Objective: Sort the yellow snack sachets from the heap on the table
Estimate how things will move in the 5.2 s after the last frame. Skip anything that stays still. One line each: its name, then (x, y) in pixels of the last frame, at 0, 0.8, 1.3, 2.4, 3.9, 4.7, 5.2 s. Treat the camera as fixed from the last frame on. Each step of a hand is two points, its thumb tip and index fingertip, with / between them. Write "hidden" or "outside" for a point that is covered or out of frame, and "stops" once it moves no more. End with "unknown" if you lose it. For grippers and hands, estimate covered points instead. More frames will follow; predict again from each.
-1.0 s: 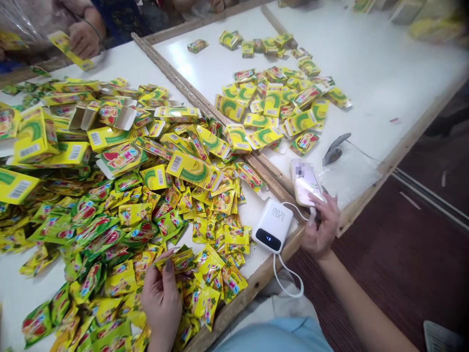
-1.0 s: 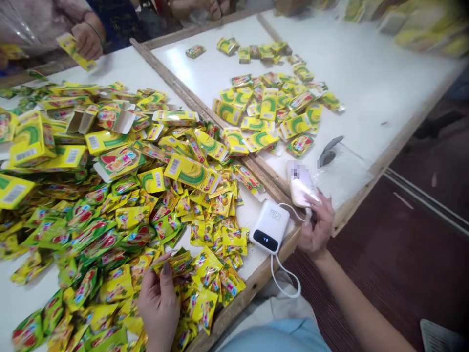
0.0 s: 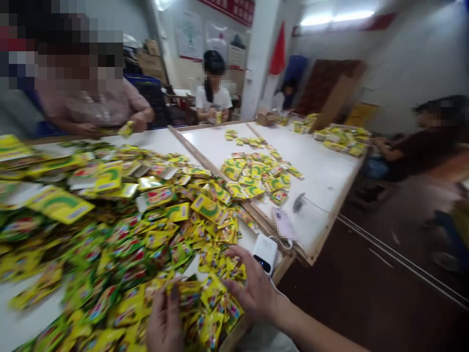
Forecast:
bunch of yellow snack sachets: (183, 287) (213, 270) (230, 259) (201, 302) hidden hidden hidden
small yellow snack box: hidden hidden (170, 262) (200, 295) hidden hidden hidden
bunch of yellow snack sachets: hidden hidden hidden hidden (197, 273) (224, 275) (197, 249)
small yellow snack box: hidden hidden hidden hidden hidden (167, 236) (187, 279)
left hand: (177, 298)/(181, 286) (204, 217)/(224, 208) (179, 272)/(183, 265) (210, 332)/(212, 271) (199, 285)/(201, 278) (180, 246)/(165, 231) (199, 299)/(194, 258)

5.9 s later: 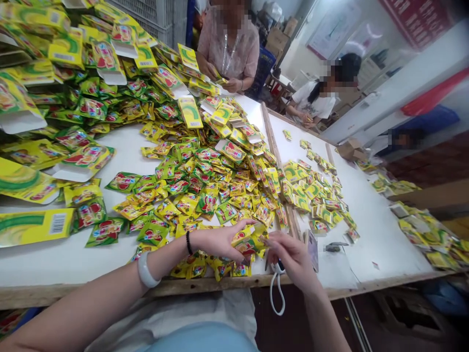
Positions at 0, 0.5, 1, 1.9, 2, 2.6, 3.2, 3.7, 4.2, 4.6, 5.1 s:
small yellow snack box: (248, 240) (245, 245) (310, 214) hidden hidden hidden hidden hidden hidden hidden hidden
bunch of green and yellow sachets: hidden hidden hidden (235, 199) (235, 199) (247, 210) (261, 215) (268, 228) (284, 209) (277, 209) (252, 223)
small yellow snack box: hidden hidden hidden hidden hidden hidden hidden (252, 175) (242, 202) (241, 212) (243, 226)
left hand: (245, 266)/(259, 224) (243, 272)/(257, 226) (244, 229)/(251, 210) (229, 199)/(233, 194) (230, 198)/(234, 192) (240, 208)/(244, 200) (258, 206)/(262, 206) (247, 180)/(252, 170) (253, 219)/(244, 199) (253, 218)/(255, 210) (250, 243)/(254, 229)
right hand: (267, 244)/(263, 247) (260, 247)/(260, 245) (317, 226)/(316, 225) (258, 222)/(257, 218) (250, 228)/(253, 222) (259, 212)/(255, 208) (261, 220)/(263, 224) (267, 234)/(265, 229) (284, 211)/(283, 206) (279, 210)/(279, 204) (259, 229)/(247, 223)

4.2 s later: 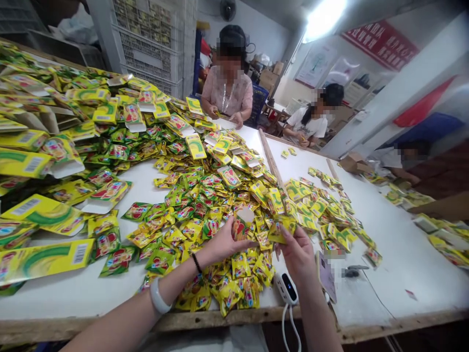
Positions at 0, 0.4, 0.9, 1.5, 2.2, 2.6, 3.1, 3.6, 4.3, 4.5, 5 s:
bunch of green and yellow sachets: (281, 230) (275, 230) (251, 245) hidden hidden hidden hidden hidden hidden hidden hidden
small yellow snack box: (242, 225) (241, 234) (243, 250) (294, 226) hidden hidden hidden hidden hidden hidden hidden
bunch of green and yellow sachets: hidden hidden hidden hidden (260, 238) (279, 244) (262, 270) (275, 220) (264, 249) (264, 254) (263, 255)
small yellow snack box: hidden hidden hidden hidden hidden hidden (276, 201) (248, 233) (251, 257) (251, 268) (246, 274)
left hand: (252, 242)/(244, 221) (251, 240)/(254, 232) (252, 268)/(255, 252) (247, 253)/(249, 229) (250, 234)/(250, 230) (276, 248)/(279, 248) (277, 213)/(282, 210) (258, 253)/(256, 249) (262, 275)/(265, 262) (263, 286)/(257, 279) (260, 291)/(258, 288)
right hand: (281, 231)/(280, 226) (276, 231)/(276, 224) (259, 252)/(246, 246) (301, 238)/(296, 231) (275, 243)/(280, 246) (281, 250)/(277, 241) (258, 282)/(250, 278) (274, 227)/(274, 223) (266, 256)/(264, 246) (274, 258)/(274, 258) (271, 267)/(266, 256)

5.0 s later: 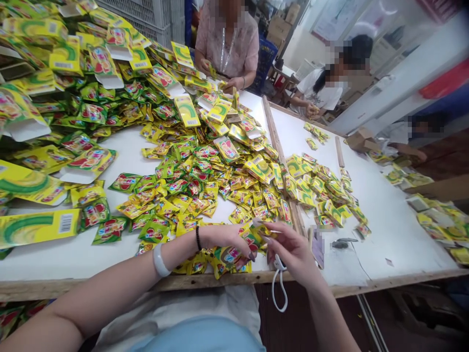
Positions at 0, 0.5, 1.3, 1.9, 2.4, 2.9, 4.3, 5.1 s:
small yellow snack box: (240, 246) (252, 244) hidden hidden hidden hidden hidden hidden
bunch of green and yellow sachets: hidden hidden (223, 183) (244, 198) (254, 232) (294, 212) hidden hidden
small yellow snack box: hidden hidden hidden hidden (267, 173) (253, 195) hidden hidden
left hand: (254, 263)/(252, 260) (259, 272)/(269, 232) (226, 187)/(224, 189) (246, 199)/(240, 198) (266, 186)/(274, 169) (266, 207)/(264, 203) (200, 190)/(211, 183) (238, 200)/(231, 202)
right hand: (266, 241)/(262, 230) (267, 251)/(263, 258) (275, 209)/(270, 208) (254, 207)/(255, 210) (260, 235)/(254, 235) (294, 216)/(295, 212) (247, 209)/(245, 190) (248, 199)/(248, 207)

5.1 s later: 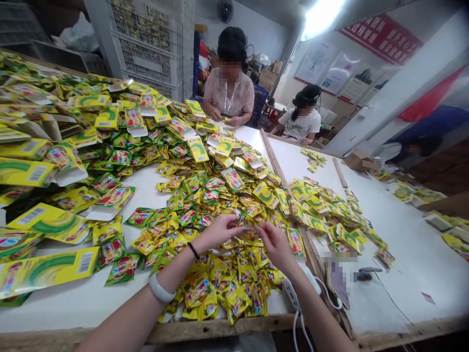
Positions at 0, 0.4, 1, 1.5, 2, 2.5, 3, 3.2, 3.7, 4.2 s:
bunch of yellow snack sachets: (248, 229) (257, 239) (255, 242) (282, 263) (274, 275) (286, 274) (303, 218) (277, 238) (268, 246) (272, 251)
small yellow snack box: (295, 242) (295, 242) (295, 242) (295, 242) (295, 242) (293, 245) (276, 234) (261, 246) (257, 256) (258, 260)
left hand: (250, 230)/(243, 232) (253, 230)/(250, 239) (258, 240)/(253, 250) (273, 239)/(274, 229) (298, 248)/(314, 245) (292, 251)/(303, 243) (291, 249)/(286, 243) (275, 256)/(279, 246) (267, 267)/(269, 261) (276, 281)/(272, 267)
right hand: (259, 228)/(260, 237) (269, 234)/(267, 242) (263, 242)/(265, 251) (285, 271)/(278, 264) (270, 291)/(263, 282) (283, 279)/(279, 271) (303, 225)/(303, 217) (281, 242)/(270, 237) (277, 252)/(265, 251) (279, 249)/(274, 254)

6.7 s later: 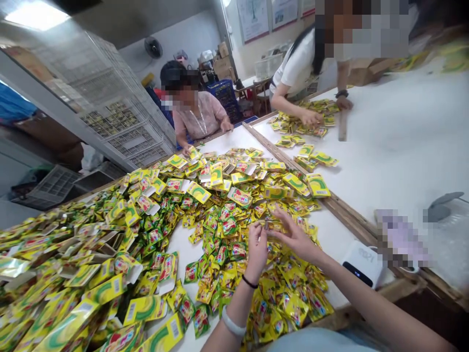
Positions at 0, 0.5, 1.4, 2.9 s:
bunch of green and yellow sachets: (270, 226) (292, 232) (281, 240) hidden
small yellow snack box: (240, 197) (243, 193) (276, 252) hidden
left hand: (266, 226)/(271, 228) (248, 193)/(237, 194) (293, 268)/(291, 247) (265, 223)/(269, 218)
right hand: (274, 231)/(272, 215) (300, 242)/(293, 242) (291, 244)/(286, 244) (283, 222)/(282, 220)

